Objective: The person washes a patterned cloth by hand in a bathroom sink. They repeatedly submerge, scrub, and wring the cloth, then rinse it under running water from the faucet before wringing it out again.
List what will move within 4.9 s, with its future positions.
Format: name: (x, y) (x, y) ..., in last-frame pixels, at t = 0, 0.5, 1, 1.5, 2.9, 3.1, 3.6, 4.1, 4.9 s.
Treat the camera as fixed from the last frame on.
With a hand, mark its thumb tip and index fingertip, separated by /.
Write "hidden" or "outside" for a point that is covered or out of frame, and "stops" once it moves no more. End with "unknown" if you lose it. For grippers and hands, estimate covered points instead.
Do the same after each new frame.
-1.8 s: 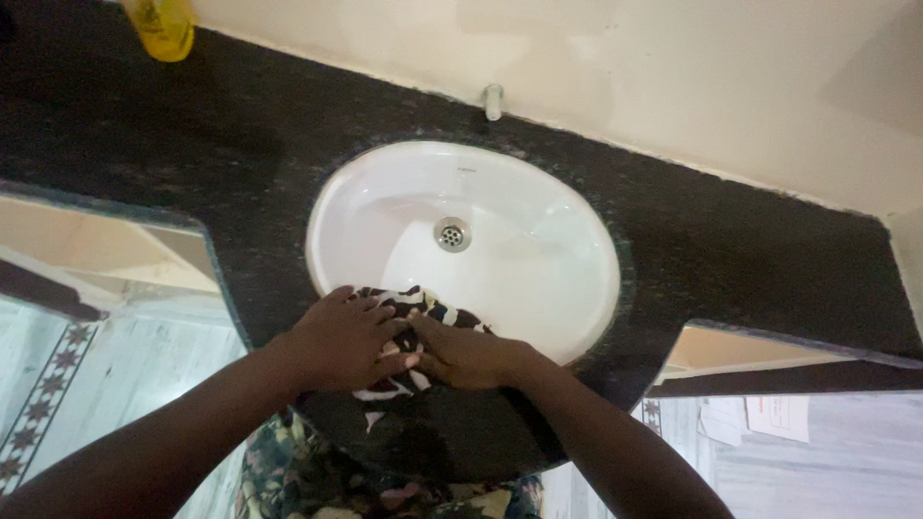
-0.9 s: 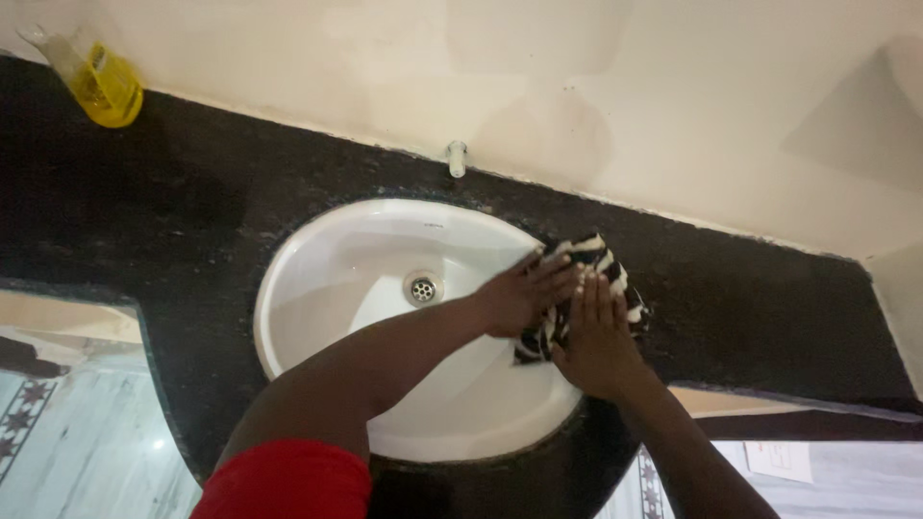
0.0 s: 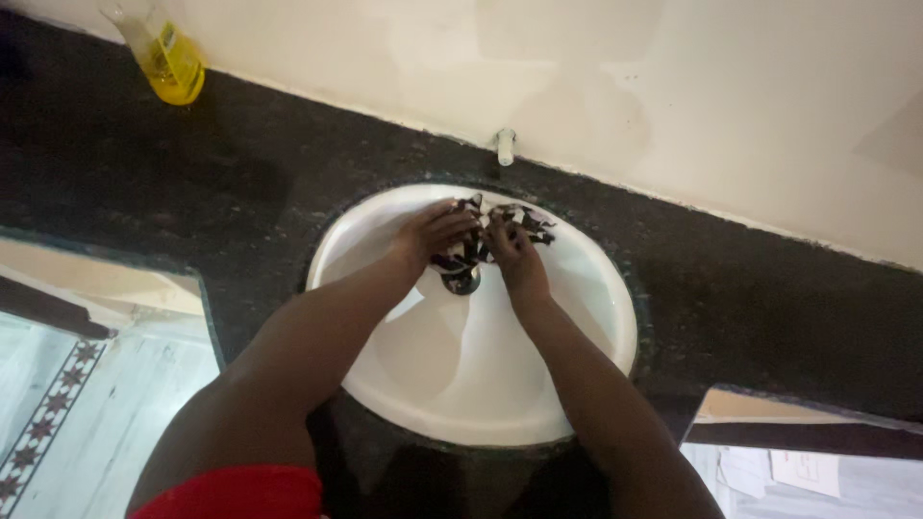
zebra-striped cloth: (483, 239) (473, 263) (457, 284) (460, 280) (436, 369) (440, 361) (441, 311) (426, 340) (432, 347)
left hand: (439, 254)/(475, 234) (436, 280)/(440, 274) (454, 317)/(460, 261) (454, 299)/(468, 256) (436, 358)/(437, 353) (434, 350)/(435, 341) (426, 303)/(427, 295) (424, 319)/(423, 312) (429, 330)/(440, 318)
right hand: (512, 259)/(482, 229) (503, 289)/(500, 280) (453, 321)/(460, 261) (473, 309)/(477, 275) (469, 387)/(469, 373) (468, 369)/(459, 362) (465, 327)/(462, 309) (438, 347)/(441, 336) (451, 345)/(459, 337)

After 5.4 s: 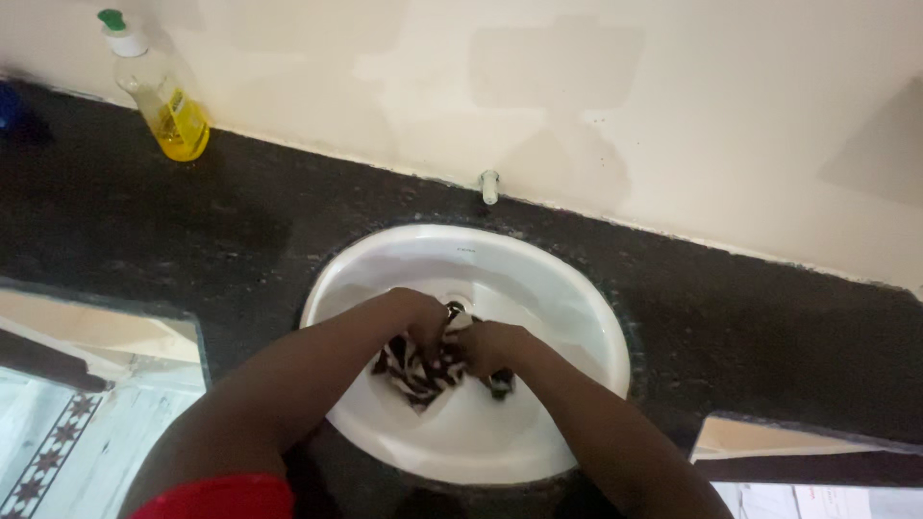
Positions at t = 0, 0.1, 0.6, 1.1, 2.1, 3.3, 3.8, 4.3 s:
zebra-striped cloth: (436, 365) (438, 377) (437, 366) (459, 349) (454, 338) (521, 359) (417, 347) (508, 393)
left hand: (428, 370)/(425, 344) (433, 381)/(434, 354) (433, 334)/(434, 324) (420, 335)/(438, 313) (438, 320)/(447, 309) (492, 388)/(518, 349) (378, 378)/(402, 341) (451, 433)/(489, 411)
right hand: (469, 369)/(478, 366) (475, 389)/(481, 377) (467, 373)/(464, 357) (499, 348)/(503, 341) (437, 356)/(450, 303) (520, 399)/(525, 333) (415, 386)/(417, 339) (502, 434)/(501, 392)

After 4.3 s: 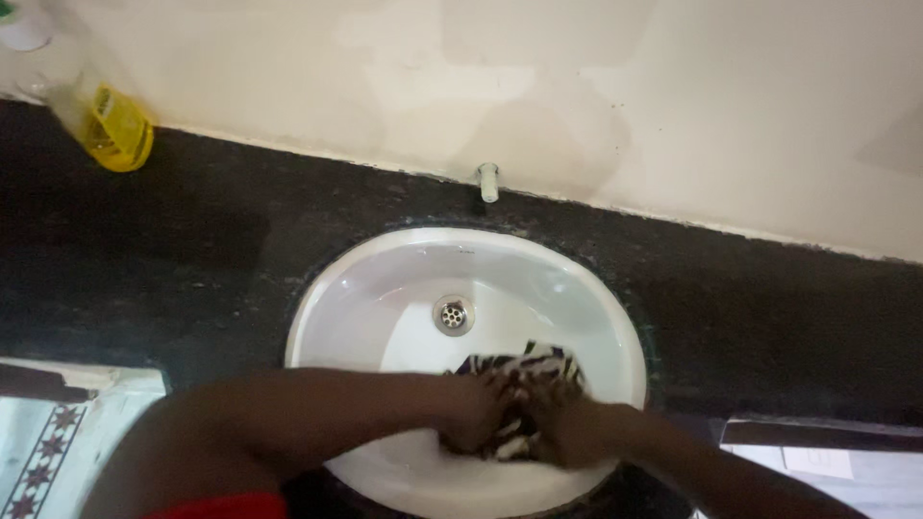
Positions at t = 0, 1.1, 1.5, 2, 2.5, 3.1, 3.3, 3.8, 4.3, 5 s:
zebra-striped cloth: (516, 401) (493, 405) (494, 332) (436, 399) (440, 468) (404, 488) (473, 478) (625, 363) (443, 276) (507, 265)
left hand: (458, 444)/(496, 416) (458, 453)/(481, 444) (472, 370)/(494, 316) (403, 437)/(413, 417) (399, 489)/(397, 475) (453, 497)/(472, 453) (512, 488)/(534, 446) (576, 381)/(598, 347) (431, 321)/(458, 292) (476, 268)/(522, 263)
right hand: (514, 452)/(510, 401) (501, 456)/(491, 401) (485, 385)/(491, 328) (441, 464)/(428, 415) outside/(458, 468) outside/(441, 508) outside/(545, 497) (532, 312)/(513, 260) (492, 339)/(481, 318) (501, 356)/(501, 333)

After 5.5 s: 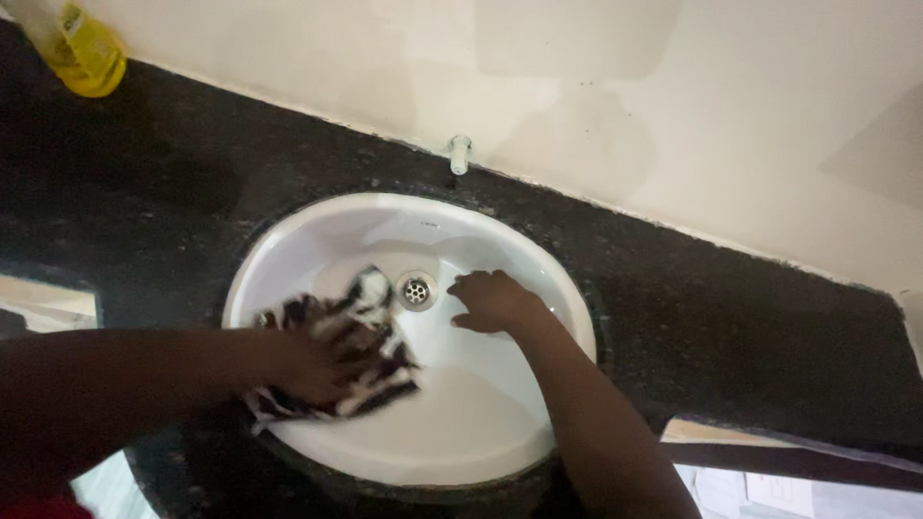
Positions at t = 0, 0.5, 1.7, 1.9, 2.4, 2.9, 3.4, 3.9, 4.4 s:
zebra-striped cloth: (335, 355) (464, 334) (459, 328) (413, 296) (439, 370) (409, 302) (374, 350) (403, 331) (414, 328)
left hand: (363, 394)/(385, 361) (469, 355)/(492, 333) (461, 351)/(483, 328) (421, 332)/(441, 300) (452, 411)/(487, 385) (408, 348)/(433, 299) (353, 339)/(364, 317) (371, 334)/(369, 332) (381, 303)/(381, 299)
right hand: (456, 324)/(453, 292) (469, 315)/(465, 298) (463, 311)/(453, 281) (439, 334)/(422, 287) (465, 350)/(459, 328) (435, 344)/(427, 285) (383, 376)/(380, 315) (380, 380)/(414, 323) (398, 359)/(418, 306)

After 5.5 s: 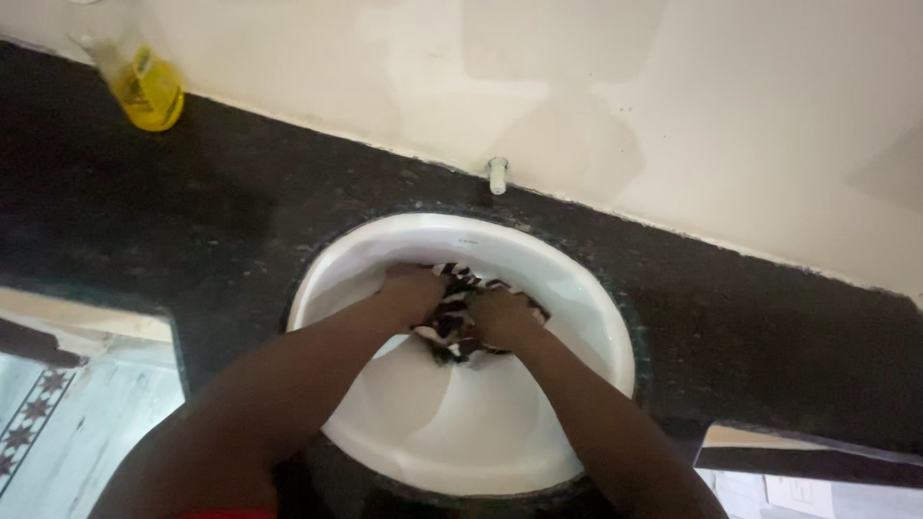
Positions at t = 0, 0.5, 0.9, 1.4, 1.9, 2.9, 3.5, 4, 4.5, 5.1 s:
zebra-striped cloth: (461, 313) (434, 404) (449, 320) (427, 374) (432, 385) (432, 410) (436, 365) (421, 377) (453, 312) (407, 392)
left hand: (421, 313)/(427, 301) (416, 399)/(414, 400) (418, 316)/(417, 306) (425, 387)/(420, 364) (420, 376)/(419, 372) (424, 410)/(424, 406) (400, 362)/(407, 336) (417, 319)/(426, 292) (420, 319)/(432, 287) (438, 321)/(459, 282)
right hand: (464, 341)/(478, 318) (444, 422)/(445, 411) (456, 340)/(469, 305) (453, 380)/(445, 366) (461, 395)/(446, 382) (474, 423)/(445, 411) (487, 393)/(460, 349) (399, 407)/(378, 348) (436, 329)/(463, 316) (385, 416)/(366, 364)

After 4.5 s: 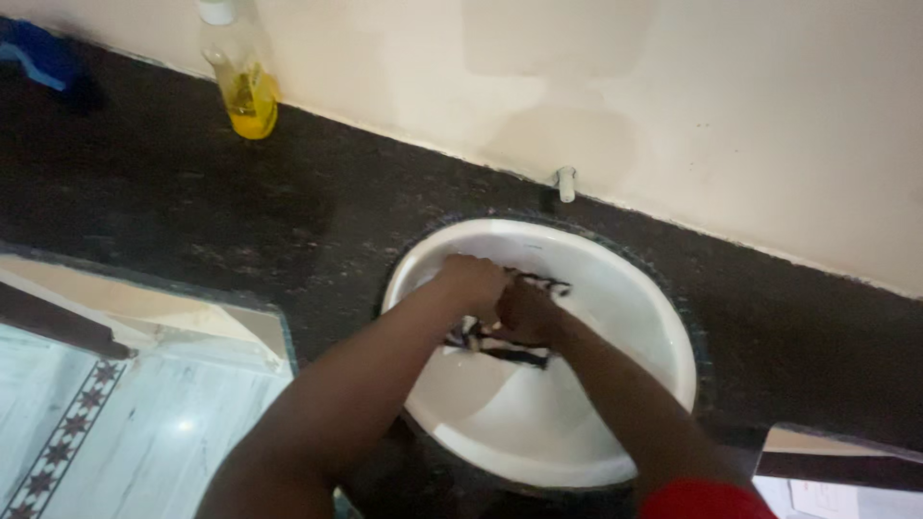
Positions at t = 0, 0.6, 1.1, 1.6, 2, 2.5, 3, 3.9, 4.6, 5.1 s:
zebra-striped cloth: (505, 320) (479, 397) (481, 322) (495, 343) (568, 448) (443, 436) (434, 347) (514, 330) (502, 365) (531, 325)
left hand: (487, 327)/(496, 296) (508, 330)/(525, 293) (510, 322)/(521, 296) (526, 382)/(523, 335) (584, 502)/(590, 447) (452, 434)/(440, 393) (408, 385)/(407, 349) (501, 355)/(521, 302) (532, 411)/(549, 390) (557, 373)/(576, 342)
right hand: (490, 336)/(513, 324) (462, 419)/(436, 368) (470, 350)/(461, 328) (521, 410)/(516, 356) (591, 485)/(607, 476) (438, 468)/(432, 405) (426, 394)/(431, 331) (513, 383)/(517, 332) (569, 362)/(565, 347) (561, 334)/(543, 302)

